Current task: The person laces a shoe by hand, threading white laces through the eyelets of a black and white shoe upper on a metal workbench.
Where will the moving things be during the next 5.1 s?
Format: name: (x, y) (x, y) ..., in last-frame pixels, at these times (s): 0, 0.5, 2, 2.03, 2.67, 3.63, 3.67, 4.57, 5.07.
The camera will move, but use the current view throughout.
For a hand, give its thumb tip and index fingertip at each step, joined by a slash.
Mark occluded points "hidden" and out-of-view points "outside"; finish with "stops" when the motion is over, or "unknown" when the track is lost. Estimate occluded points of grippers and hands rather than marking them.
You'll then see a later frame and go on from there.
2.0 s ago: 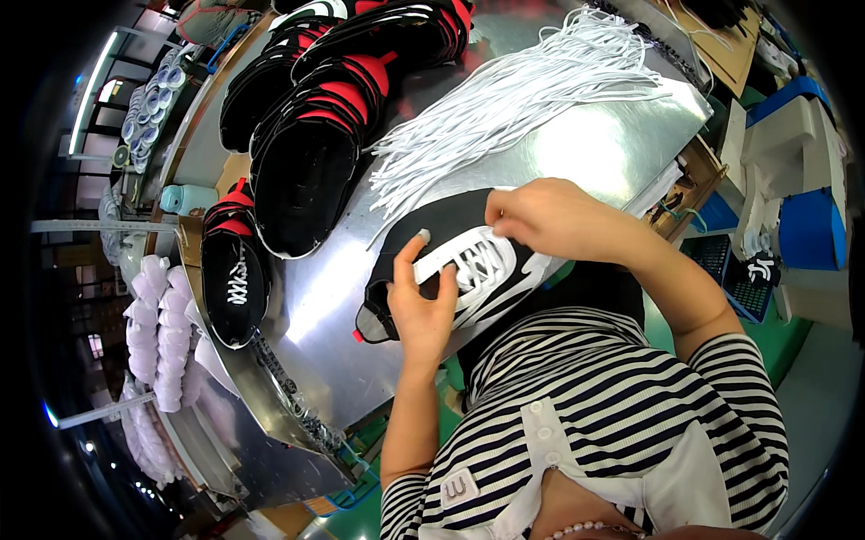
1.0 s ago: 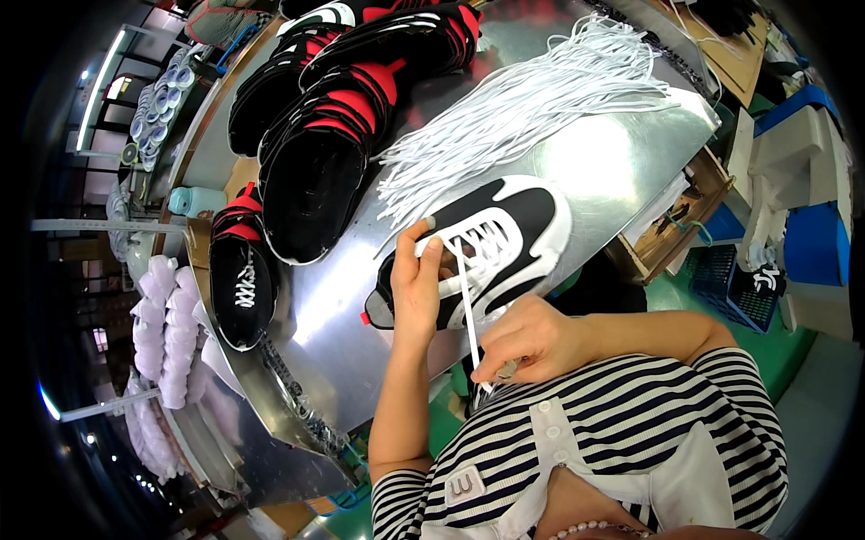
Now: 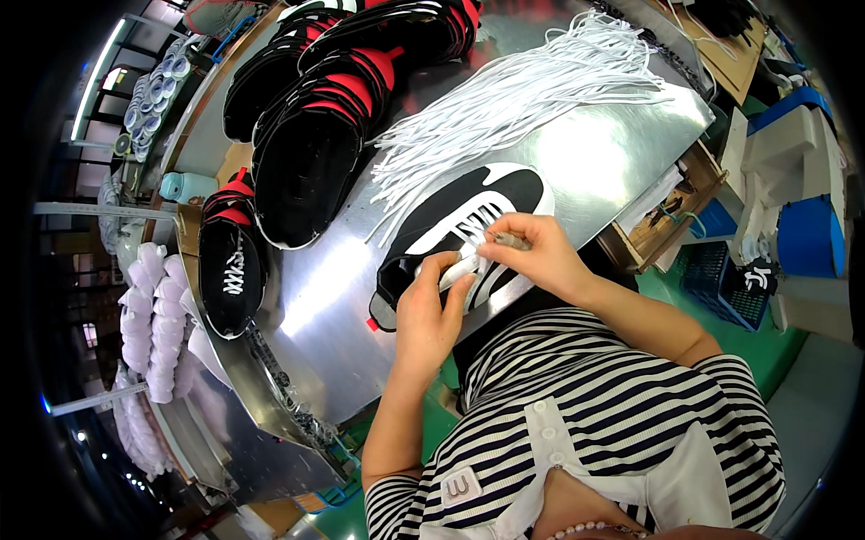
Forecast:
black and white shoe upper: (462, 243) (464, 241) (450, 290) (449, 294) (242, 278) (220, 266) stops
white shoelace: (476, 235) (478, 234) (222, 265) stops
black and white shoe upper: hidden hidden hidden hidden hidden (360, 257) (355, 279) (384, 294) (388, 243)
white shoelace: hidden hidden hidden hidden hidden (518, 300) (510, 308) (443, 262) (464, 237)
metal lacing hook tool: (508, 240) (510, 268) (483, 215) (473, 218) hidden (571, 242) (545, 257) (438, 230) (463, 194)
left hand: (468, 277)/(453, 264) (474, 267)/(455, 257) (426, 357)/(409, 332) (420, 358)/(415, 327) (269, 215)/(246, 219) (434, 288)/(403, 254) (454, 283)/(426, 246) (358, 255)/(386, 270) (400, 233)/(433, 220)
right hand: (481, 254)/(487, 252) (504, 273)/(512, 262) (463, 226)/(461, 214) (455, 232)/(453, 219) (426, 223)/(424, 215) (561, 263)/(547, 258) (554, 279)/(540, 274) (420, 241)/(421, 242) (442, 208)/(445, 207)

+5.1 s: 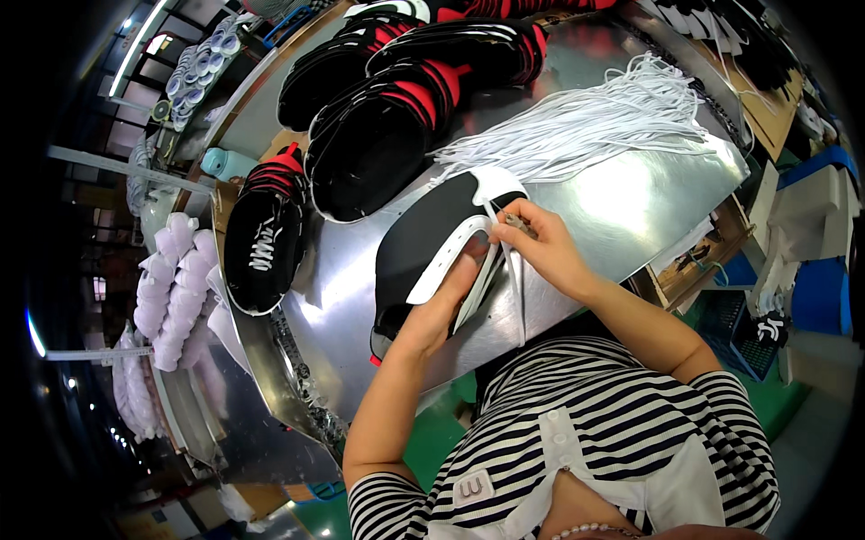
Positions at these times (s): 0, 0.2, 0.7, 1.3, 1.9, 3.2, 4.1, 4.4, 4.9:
black and white shoe upper: (439, 259) (446, 262) (446, 268) (447, 278) (452, 299) (383, 188) (467, 279) (469, 271) (472, 273)
white shoelace: (511, 263) (511, 270) (513, 283) (504, 289) (505, 311) (464, 233) (507, 231) stops
metal lacing hook tool: (515, 223) (511, 229) (508, 248) (516, 260) hidden hidden (518, 210) (528, 274) (550, 247)
left hand: (454, 252)/(482, 243) (439, 246)/(478, 240) (469, 250)/(485, 243) (473, 262)/(490, 259) (479, 289)/(492, 283) (394, 235)/(378, 221) (507, 260)/(488, 270) (499, 252)/(481, 264) (497, 280)/(495, 269)
right hand: (494, 234)/(496, 233) (488, 236)/(490, 236) (493, 258)/(499, 256) (505, 266)/(508, 254) (524, 272)/(521, 254) (570, 358)/(571, 351) (505, 217)/(510, 198) (530, 279)/(538, 272) (519, 277)/(529, 268)

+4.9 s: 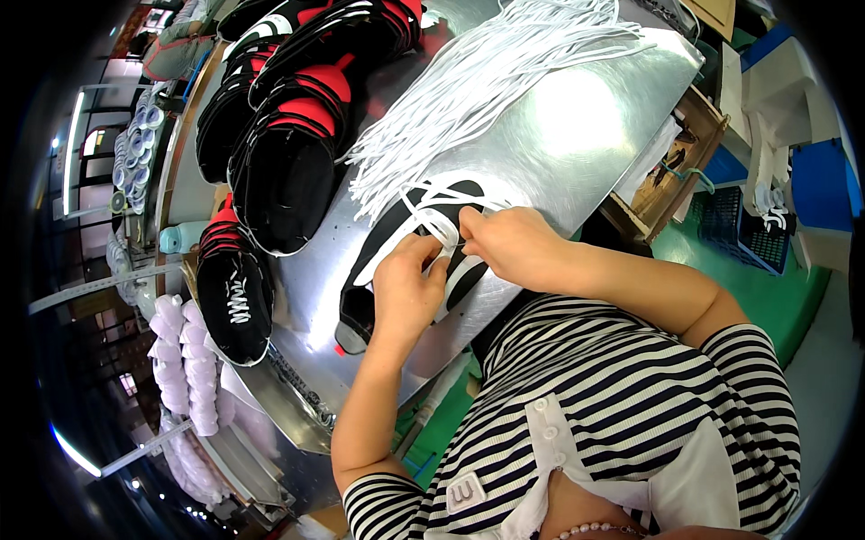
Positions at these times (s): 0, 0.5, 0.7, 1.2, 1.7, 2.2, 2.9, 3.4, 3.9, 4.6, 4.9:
black and white shoe upper: (416, 263) (397, 270) (398, 256) (408, 274) (418, 276) (411, 267) (420, 252) (408, 258) (431, 260) (435, 263) (435, 272)
white shoelace: (435, 213) (462, 260) (489, 269) (470, 283) (466, 281) (459, 281) (418, 270) (459, 258) (477, 270) (482, 267) (492, 278)
metal lacing hook tool: (485, 212) (499, 173) (504, 157) (503, 190) (503, 193) (502, 191) (484, 204) (470, 214) (465, 223) hidden hidden
left hand: (444, 261)/(439, 250) (435, 299)/(438, 275) (442, 282)/(441, 253) (455, 272)/(462, 271) (423, 275)/(422, 274) (379, 285)/(377, 283) (382, 326)/(378, 323) (398, 273)/(383, 254) (438, 237)/(438, 236) (446, 249)/(446, 248) (444, 256)/(454, 257)
right hand: (468, 251)/(475, 238) (530, 201)/(526, 190) (484, 176)/(490, 158) (474, 225)/(485, 190) (475, 219)/(491, 196) (478, 224)/(494, 200) (494, 171)/(508, 158) (441, 231)/(440, 223) (453, 243)/(448, 200) (464, 234)/(463, 214) (470, 243)/(461, 214)

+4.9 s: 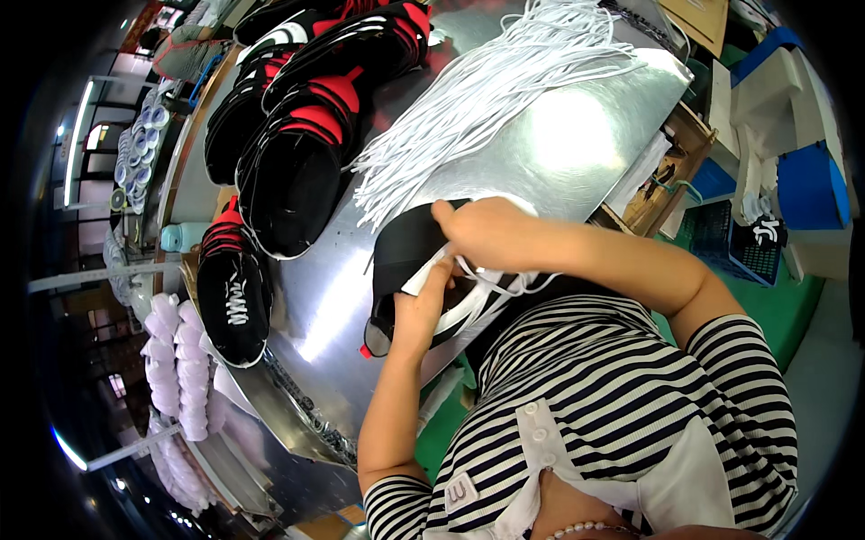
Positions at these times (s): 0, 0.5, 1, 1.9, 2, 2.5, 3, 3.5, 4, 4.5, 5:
white shoelace: (489, 283) (479, 276) (444, 270) (474, 262) (476, 262) (475, 257) (480, 250) (468, 252) (473, 297) (472, 274) (478, 279)
metal lacing hook tool: hidden hidden hidden hidden (497, 295) (486, 222) (493, 288) (481, 285) (468, 283) (464, 230) (475, 247)
left hand: (445, 261)/(453, 264) (451, 264)/(444, 253) (323, 383)/(314, 373) (470, 326)/(462, 317) (465, 326)/(456, 317) (466, 298)/(455, 295) (465, 293)/(447, 289) (476, 297)/(464, 292) (470, 309)/(466, 307) (475, 304)/(439, 274) (458, 279)/(425, 263)
right hand: (470, 249)/(461, 222) (449, 225)/(444, 209) (445, 211)/(443, 192) (528, 254)/(516, 245) (499, 290)/(491, 293) (476, 234)/(473, 215) (501, 292)/(504, 283) (480, 286)/(486, 271) (474, 289)/(462, 277) (450, 244)/(442, 233) (470, 258)/(467, 242)

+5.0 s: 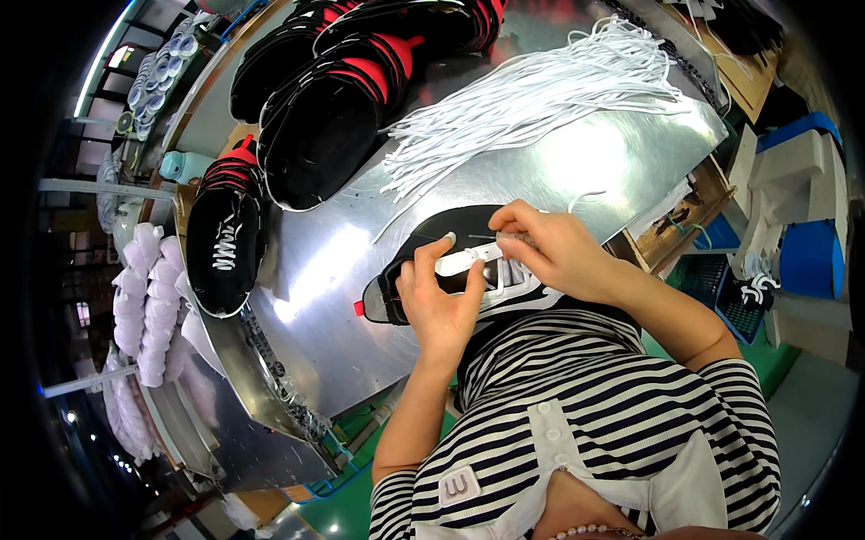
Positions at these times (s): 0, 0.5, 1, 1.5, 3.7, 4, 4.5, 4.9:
black and white shoe upper: (462, 267) (464, 268) (479, 262) (467, 258) (464, 204) (454, 211) (454, 230) (457, 225)
white shoelace: (503, 270) (492, 280) (482, 300) (497, 250) (494, 208) (483, 223) (497, 202) (486, 214)
metal lacing hook tool: (506, 238) (510, 226) (514, 216) (518, 206) (520, 252) (546, 268) (542, 192) (517, 225)
left hand: (475, 267)/(445, 244) (466, 269)/(449, 247) (456, 262)/(447, 240) (461, 251)/(430, 222) (478, 241)/(483, 222) (466, 240)/(463, 226) (475, 244)/(468, 229) (487, 244)/(470, 228)
right hand: (499, 247)/(497, 231) (495, 263)/(495, 245) (478, 271)/(463, 238) (516, 215)/(510, 198) (498, 277)/(496, 277) (525, 287)/(520, 281) (519, 203)/(517, 196) (496, 230)/(502, 220)

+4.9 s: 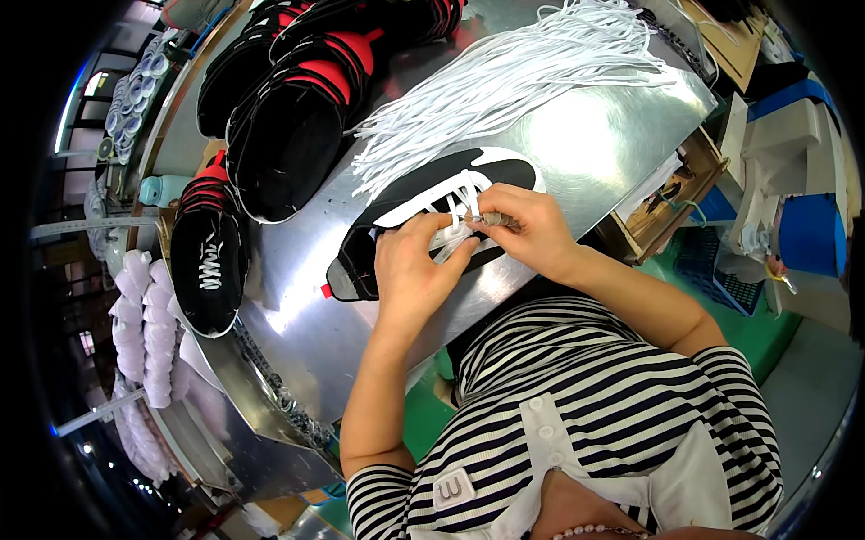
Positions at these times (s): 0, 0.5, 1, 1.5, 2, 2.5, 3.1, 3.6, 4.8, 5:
black and white shoe upper: (432, 224) (439, 222) (447, 241) (431, 243) (450, 247) (434, 265) (431, 262) (431, 264) (445, 257) (444, 253)
white shoelace: (462, 209) (468, 207) (482, 233) (453, 257) (485, 251) (467, 253) (471, 253) (469, 278) (456, 259) (456, 247)
metal lacing hook tool: (495, 219) (508, 243) hidden hidden hidden (480, 204) (485, 228) hidden hidden hidden
left hand: (465, 242)/(447, 226) (467, 238)/(447, 233) (472, 256)/(465, 255) (458, 267)/(453, 261) (472, 278)/(466, 273) (441, 245)/(403, 217) (454, 248)/(421, 227) (438, 255)/(422, 226) (442, 250)/(424, 224) (416, 235)/(410, 218)
right hand: (473, 227)/(478, 215) (500, 247)/(507, 235) (494, 251)/(498, 231) (475, 253)/(462, 238) outside (462, 228)/(451, 219) (475, 236)/(476, 225) (456, 251)/(452, 222) (464, 250)/(451, 247) (469, 276)/(458, 276)

